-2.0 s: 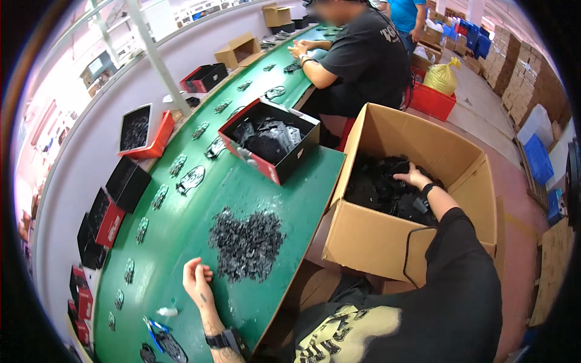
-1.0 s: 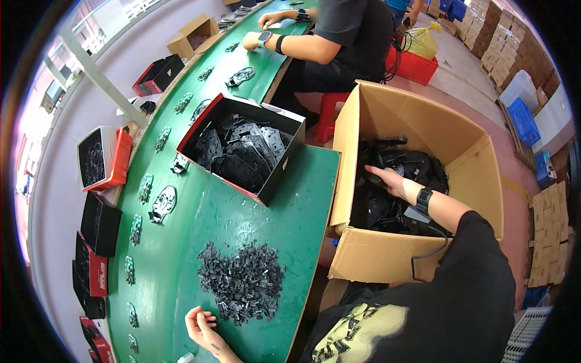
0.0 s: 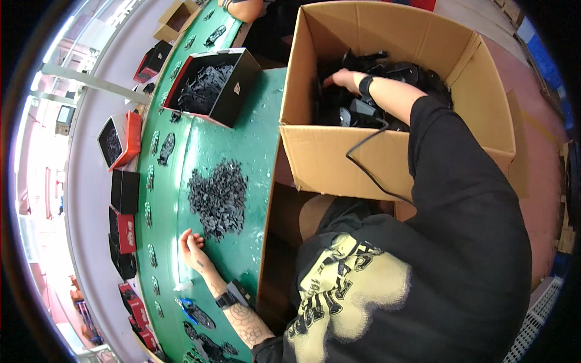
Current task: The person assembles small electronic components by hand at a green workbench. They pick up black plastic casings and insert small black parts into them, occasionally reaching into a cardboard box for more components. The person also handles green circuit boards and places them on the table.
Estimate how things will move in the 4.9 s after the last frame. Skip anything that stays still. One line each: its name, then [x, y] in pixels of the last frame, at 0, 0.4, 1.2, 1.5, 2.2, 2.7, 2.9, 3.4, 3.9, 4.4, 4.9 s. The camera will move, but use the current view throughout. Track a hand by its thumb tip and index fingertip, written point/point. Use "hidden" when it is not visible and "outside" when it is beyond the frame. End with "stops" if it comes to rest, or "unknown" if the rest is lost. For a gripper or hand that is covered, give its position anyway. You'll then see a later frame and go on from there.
first bunch of black plastic casings: hidden hidden hidden [355, 83] [342, 28] [215, 245] [223, 274] stops
left hand: [189, 235]/[190, 229] [186, 236]/[187, 230] [196, 232]/[197, 227] [197, 233]/[200, 230] [203, 235]/[205, 231] [182, 292]/[170, 280] [211, 286]/[194, 282] [212, 273]/[197, 267] [203, 284]/[194, 279] [206, 287]/[201, 282] [210, 284]/[206, 277]
right hand: [322, 85]/[337, 77] [319, 82]/[326, 79] [343, 92]/[340, 87] [348, 90]/[345, 80] [336, 32]/[332, 16] [211, 265]/[186, 253] [214, 286]/[191, 276] [205, 234]/[179, 211] [349, 97]/[366, 82] [352, 102]/[372, 82] [350, 106]/[357, 83]

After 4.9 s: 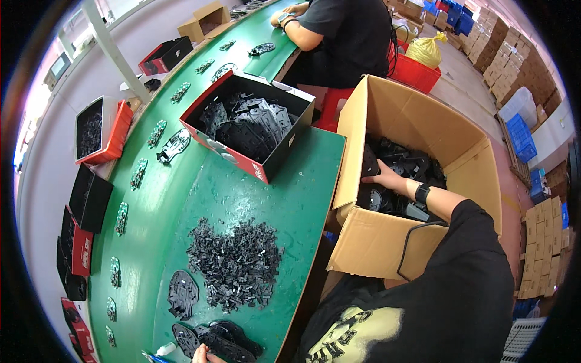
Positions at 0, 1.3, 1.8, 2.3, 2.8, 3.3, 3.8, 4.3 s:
second bunch of black plastic casings: [370, 163] [383, 161] [388, 170] [423, 127] [257, 164] [181, 297] [189, 311] [202, 324]
left hand: [208, 354]/[202, 347] [210, 354]/[205, 347] [209, 356]/[203, 350] [253, 348]/[250, 342] [247, 329]/[242, 322] [217, 332]/[194, 324] [207, 332]/[188, 324] [179, 334]/[165, 320]
right hand: [362, 182]/[369, 159] [368, 186]/[373, 175] [385, 175]/[385, 162] [428, 117]/[421, 112] [264, 141]/[250, 142] [179, 310]/[168, 274] [181, 300]/[174, 282] [219, 302]/[202, 307]

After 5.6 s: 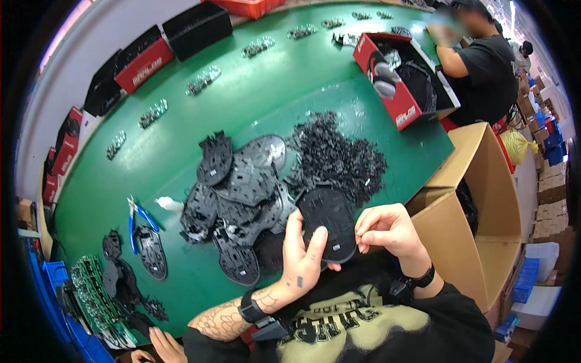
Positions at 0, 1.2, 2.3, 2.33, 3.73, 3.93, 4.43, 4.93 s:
black plastic mouse casing: [327, 222] [331, 229] [333, 229] [333, 228] [330, 215] [331, 214] [322, 99] [327, 53]
left hand: [324, 228]/[316, 208] [331, 235]/[317, 212] [330, 231]/[324, 211] [330, 230]/[323, 211] [331, 229]/[321, 206] [332, 231]/[322, 205] [336, 238]/[324, 203] [337, 243]/[336, 221]
right hand: [363, 239]/[361, 232] [356, 242]/[362, 236] [355, 196]/[358, 191] [355, 197]/[358, 191] [364, 213]/[360, 207] [354, 221]/[351, 207] [329, 90]/[325, 81] [325, 43]/[343, 31]

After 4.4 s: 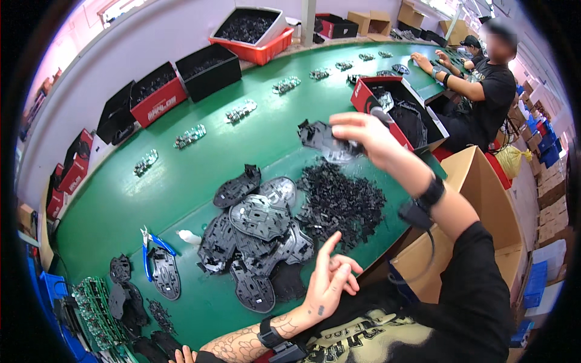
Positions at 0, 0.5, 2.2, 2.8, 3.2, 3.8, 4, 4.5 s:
black plastic mouse casing: [329, 141] [330, 94] [349, 85] stops
black plastic mouse casing: [237, 187] [237, 187] [339, 257] [342, 260] [345, 257] [343, 258] [343, 258] [347, 263]
left hand: [346, 264]/[334, 234] [347, 270]/[344, 251] stops
right hand: [337, 134]/[333, 125] [329, 86]/[345, 74] [348, 160]/[347, 153] [338, 160]/[339, 157] [344, 157]/[344, 154] [371, 271]/[366, 265] [371, 273]/[366, 268] [365, 275]/[369, 270]

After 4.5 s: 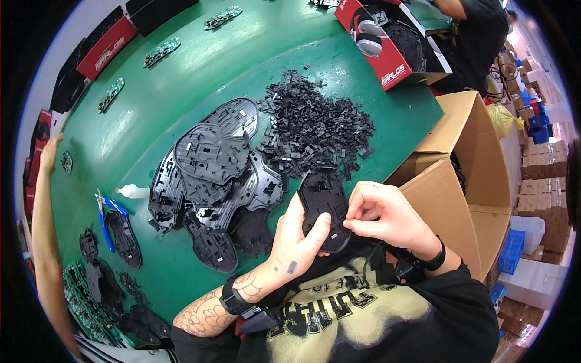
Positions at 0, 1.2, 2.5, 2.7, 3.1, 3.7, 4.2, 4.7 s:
black plastic mouse casing: [324, 211] [317, 191] [277, 8] outside stops
black plastic mouse casing: [212, 152] [212, 152] [212, 152] [215, 153] [221, 154] [254, 143] [272, 157] [267, 155]
left hand: [325, 213]/[319, 186] [322, 202]/[319, 177] outside [206, 271]/[219, 232] [229, 158]/[205, 118] [217, 135]/[233, 130] [263, 170]/[232, 137] [263, 169]/[230, 136]
right hand: [348, 223]/[353, 217] [344, 187]/[344, 182] [295, 12]/[307, 7] [316, 1]/[324, 2] [310, 68]/[307, 63] [324, 70]/[319, 68] [323, 168]/[315, 160] [318, 165]/[311, 158]

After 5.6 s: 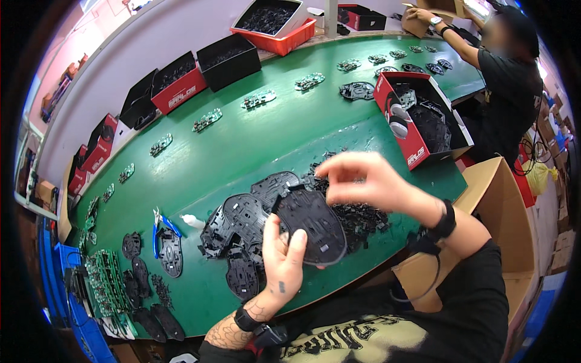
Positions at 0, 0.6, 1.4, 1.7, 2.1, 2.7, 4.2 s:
black plastic mouse casing: [311, 225] [317, 215] [316, 222] [327, 155] [339, 112] [353, 108] [353, 108]
black plastic mouse casing: [245, 216] [245, 216] [245, 216] [245, 216] [245, 216] [255, 222] [306, 203]
left hand: [302, 229]/[290, 206] [318, 233]/[291, 202] [327, 238]/[286, 199] [313, 246]/[289, 212] [252, 221]/[256, 186] [245, 212]/[232, 184] [315, 228]/[289, 199]
right hand: [335, 196]/[328, 180] [347, 160]/[346, 156] [333, 210]/[327, 198] [333, 140]/[330, 137] [340, 102]/[351, 93] [357, 158]/[354, 152] [340, 215]/[335, 208]

